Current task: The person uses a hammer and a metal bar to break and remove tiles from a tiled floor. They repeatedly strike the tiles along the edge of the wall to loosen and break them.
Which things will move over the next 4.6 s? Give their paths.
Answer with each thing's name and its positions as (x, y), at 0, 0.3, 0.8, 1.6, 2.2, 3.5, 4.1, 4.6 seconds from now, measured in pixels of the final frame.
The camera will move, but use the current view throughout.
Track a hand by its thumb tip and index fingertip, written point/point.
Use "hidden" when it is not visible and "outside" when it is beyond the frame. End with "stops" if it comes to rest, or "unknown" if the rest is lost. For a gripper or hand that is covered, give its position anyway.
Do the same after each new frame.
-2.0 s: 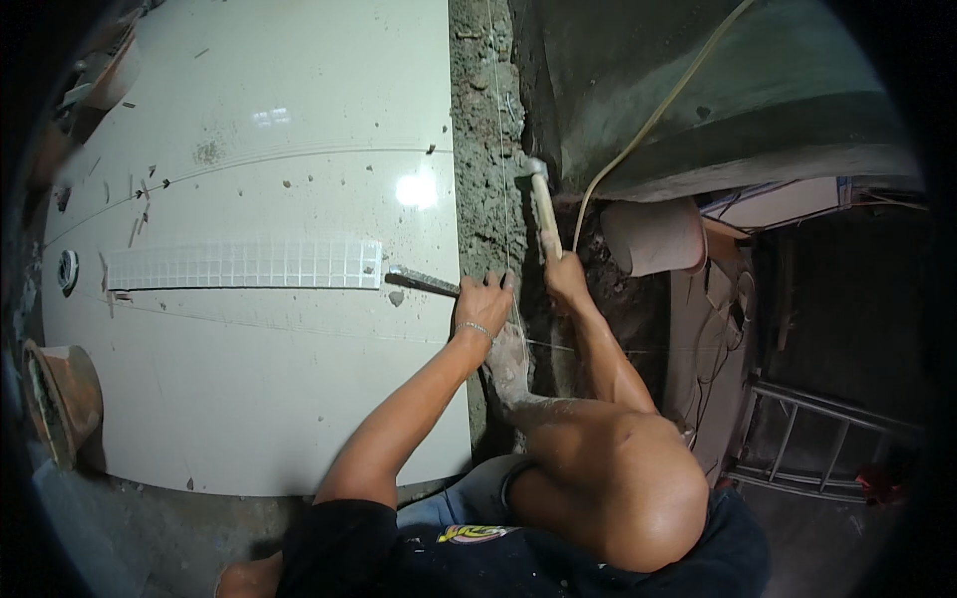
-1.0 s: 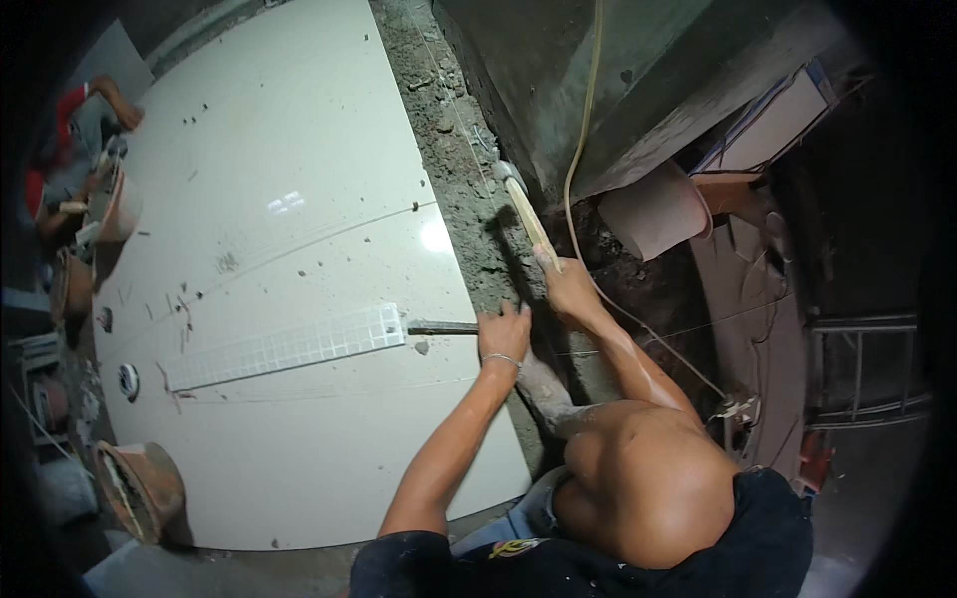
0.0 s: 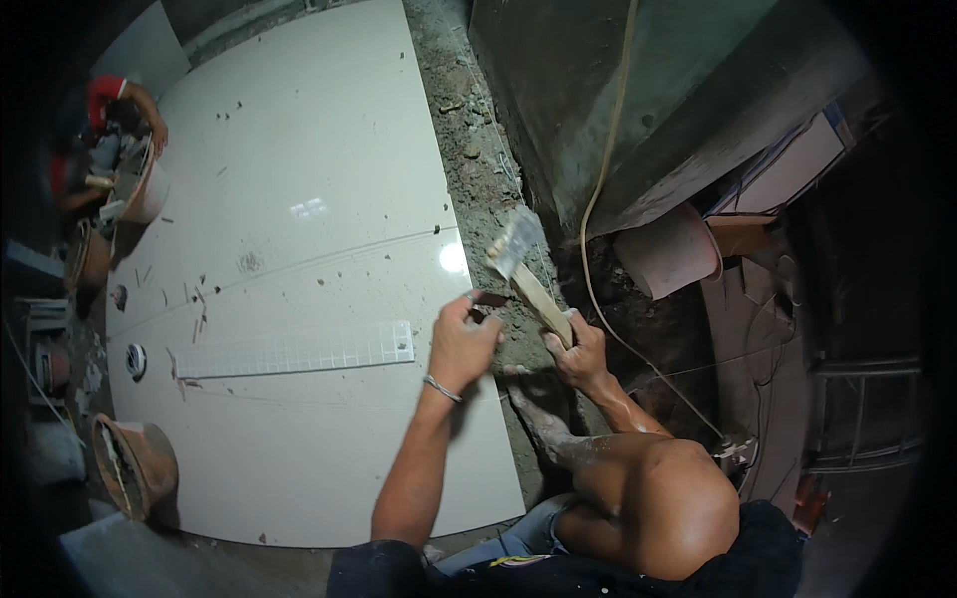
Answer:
wooden-handled hatchet hammer: (535, 287) (533, 286) (553, 298) (536, 229) (529, 222) (415, 280) (481, 259) (512, 243)
ribbed metal chisel bar: (476, 311) (454, 399) (398, 415) (411, 402) hidden hidden hidden hidden
left hand: (495, 324)/(494, 314) (473, 324)/(462, 314) (445, 349)/(414, 329) (553, 329)/(560, 311) (497, 343)/(512, 324) (513, 336)/(522, 313) (494, 346)/(502, 325) (495, 343)/(503, 322)
right hand: (540, 334)/(555, 325) (543, 330)/(555, 334) (560, 338)/(566, 352) (548, 277)/(551, 290) (529, 252)/(542, 264) (474, 307)/(491, 299) (499, 292)/(509, 290) (501, 283)/(524, 290)

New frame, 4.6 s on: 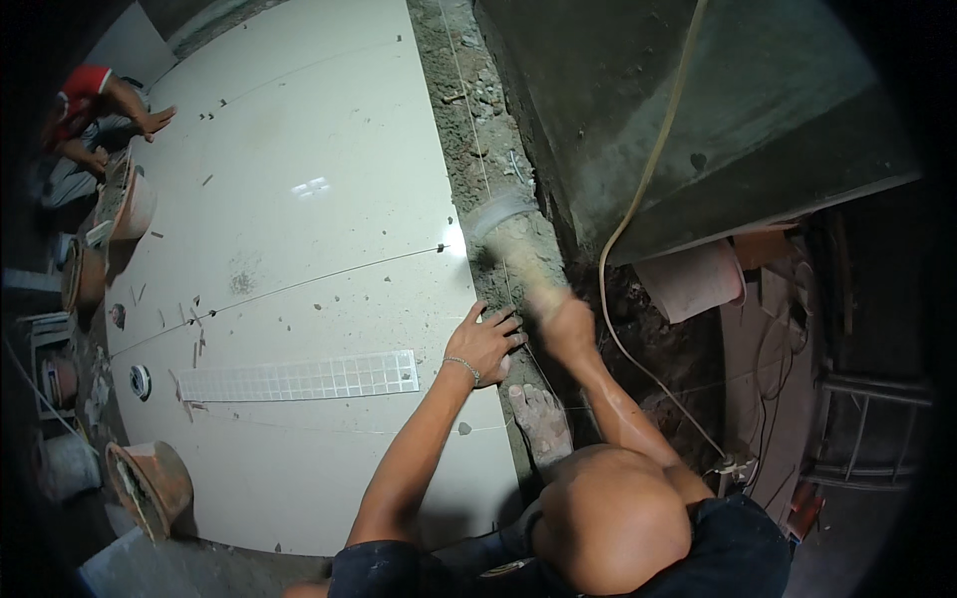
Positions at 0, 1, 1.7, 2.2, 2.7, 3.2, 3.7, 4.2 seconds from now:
wooden-handled hatchet hammer: (523, 262) (549, 258) (441, 291) (434, 326) (459, 341) (513, 285) (548, 256) (562, 260)
right hand: (510, 309)/(534, 311) (538, 284)/(553, 319) (502, 328)/(518, 325) (503, 334)/(521, 322) (513, 322)/(524, 315) (531, 306)/(542, 309) (540, 292)/(549, 305) (556, 278)/(561, 315)

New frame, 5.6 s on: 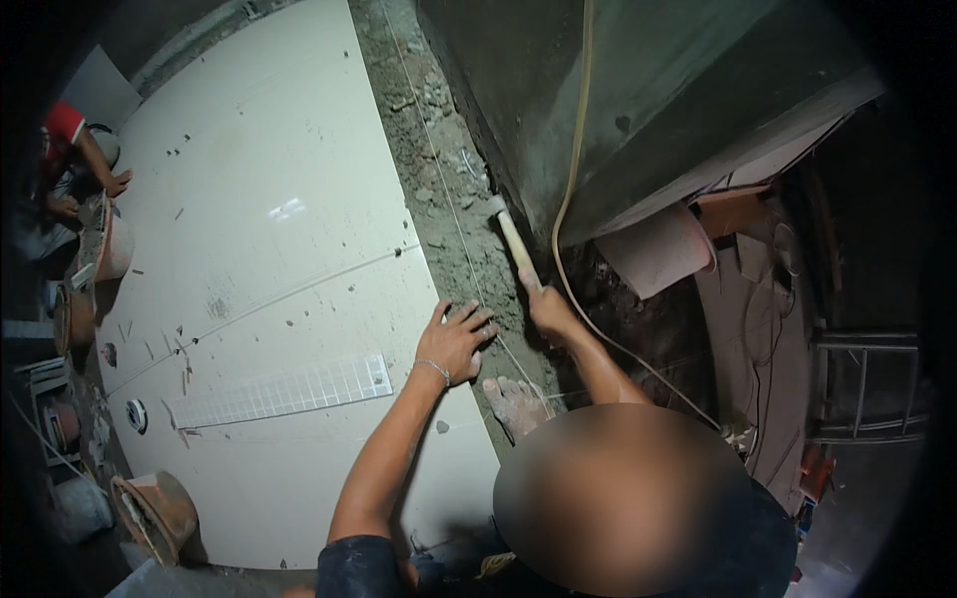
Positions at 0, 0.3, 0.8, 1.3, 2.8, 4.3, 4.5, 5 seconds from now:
wooden-handled hatchet hammer: (517, 248) (502, 255) (512, 237) (504, 231) (531, 260) (410, 289) (476, 254) (508, 240)
left hand: (475, 355)/(493, 328) (476, 355)/(494, 328) (475, 354)/(492, 328) (474, 358)/(492, 330) (493, 362)/(512, 321) (518, 340)/(525, 307) (500, 344)/(509, 316) (493, 351)/(501, 323)
right hand: (513, 275)/(525, 294) (508, 278)/(528, 290) (504, 268)/(513, 283) (507, 258)/(512, 292) (538, 292)/(554, 295) (442, 342)/(462, 327) (489, 285)/(510, 292) (492, 281)/(516, 290)

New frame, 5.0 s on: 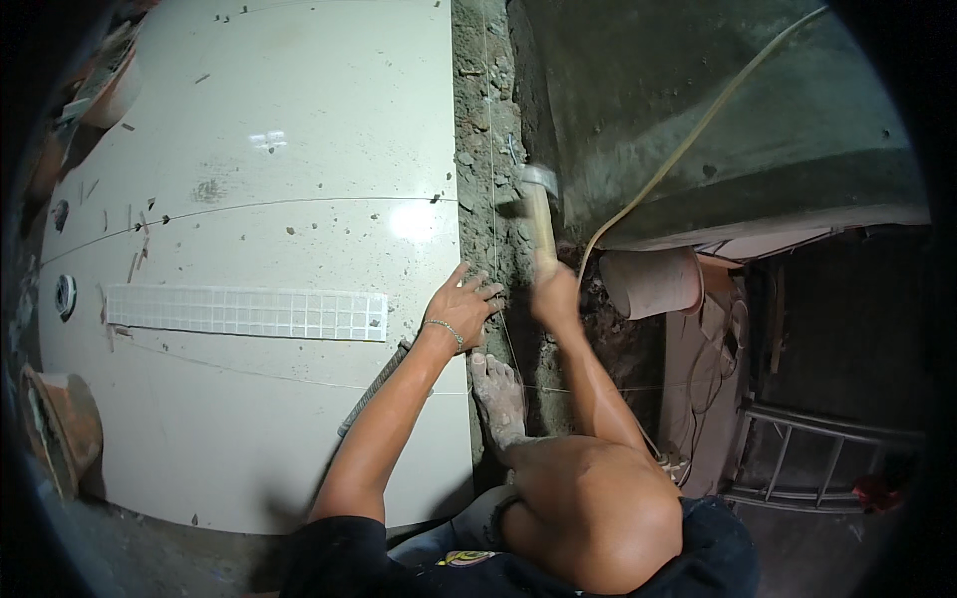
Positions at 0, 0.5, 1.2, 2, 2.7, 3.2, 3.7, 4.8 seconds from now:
wooden-handled hatchet hammer: (541, 227) (543, 230) (474, 224) (530, 232) (389, 332) (437, 317) (493, 257) (513, 233)
left hand: (483, 329)/(496, 305) (464, 307)/(479, 284) (483, 324)/(494, 296) (474, 331)/(488, 312) (458, 279)/(488, 268) (477, 327)/(492, 304) (483, 325)/(504, 303) (470, 328)/(487, 305)
right hand: (516, 258)/(528, 275) (517, 254)/(529, 277) (485, 288)/(494, 295) (519, 263)/(521, 295) (467, 322)/(489, 303) (488, 311)/(510, 300) (513, 284)/(526, 295) (509, 266)/(512, 292)

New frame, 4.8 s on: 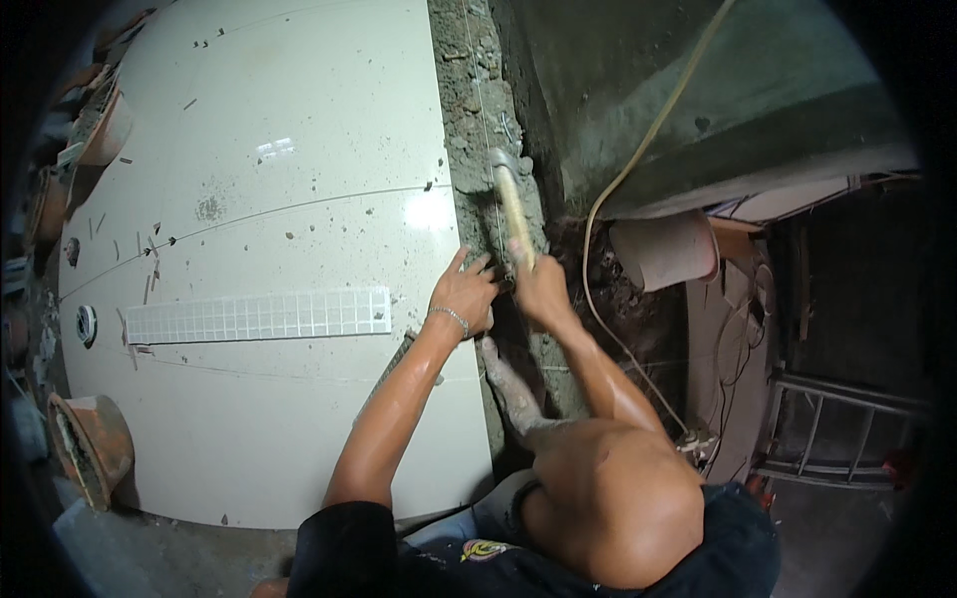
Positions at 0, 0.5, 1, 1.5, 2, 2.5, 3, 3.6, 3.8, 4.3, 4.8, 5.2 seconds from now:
wooden-handled hatchet hammer: (513, 212) (501, 200) (494, 196) (500, 202) (496, 213) (532, 210) (545, 210) (550, 238) (527, 196) (554, 268) (539, 313) (496, 327)
left hand: (481, 313)/(497, 287) (484, 305)/(498, 289) (486, 308)/(501, 286) (488, 306)/(508, 284) (495, 306)/(510, 280) (495, 315)/(514, 285) (494, 318)/(513, 283) (483, 312)/(508, 285) (480, 312)/(508, 284) (476, 311)/(506, 285) (502, 307)/(516, 281) (465, 311)/(467, 302)
right hand: (511, 246)/(519, 272) (509, 246)/(511, 278) (514, 262)/(518, 269) (516, 262)/(519, 263) (515, 268)/(529, 282) (537, 247)/(544, 267) (543, 244)/(549, 268) (547, 239)/(548, 280) (545, 250)/(544, 270) (542, 294)/(547, 312) (552, 360)/(561, 347) (530, 378)/(538, 363)

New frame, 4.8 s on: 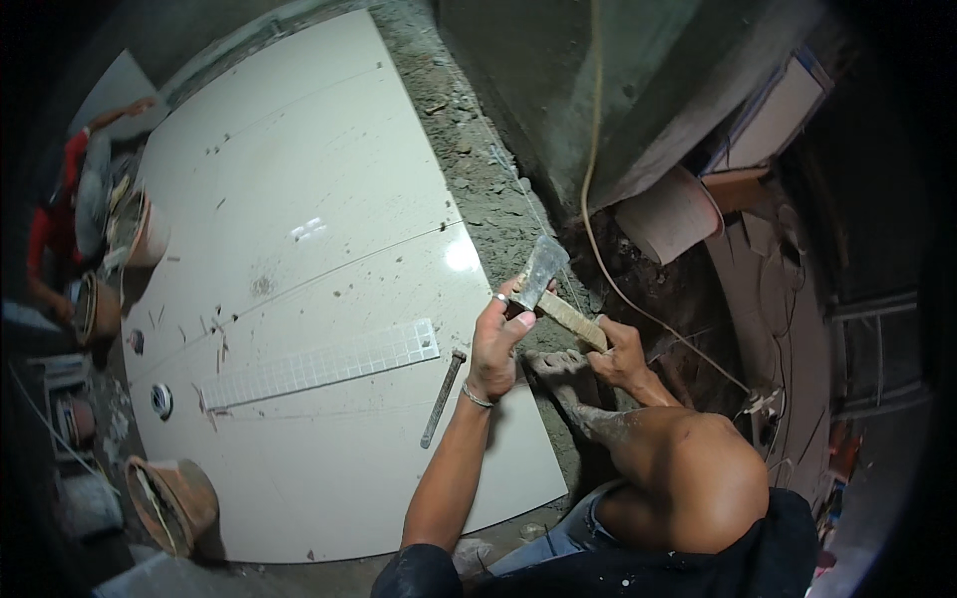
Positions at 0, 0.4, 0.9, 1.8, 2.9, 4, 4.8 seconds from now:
wooden-handled hatchet hammer: (562, 308) (528, 331) (602, 338) (548, 228) (497, 255) (508, 270) (487, 266)
left hand: (521, 307)/(531, 283) (493, 320)/(496, 314) (559, 314)/(556, 319) (550, 327)/(545, 313) (540, 326)/(542, 306) (553, 329)/(548, 312) (545, 319)/(540, 303)
right hand: (589, 349)/(594, 336) (574, 371)/(578, 356) (631, 383)/(635, 362) (546, 255)/(562, 270) (513, 297)/(528, 295) (534, 296)/(548, 284) (519, 297)/(536, 287)

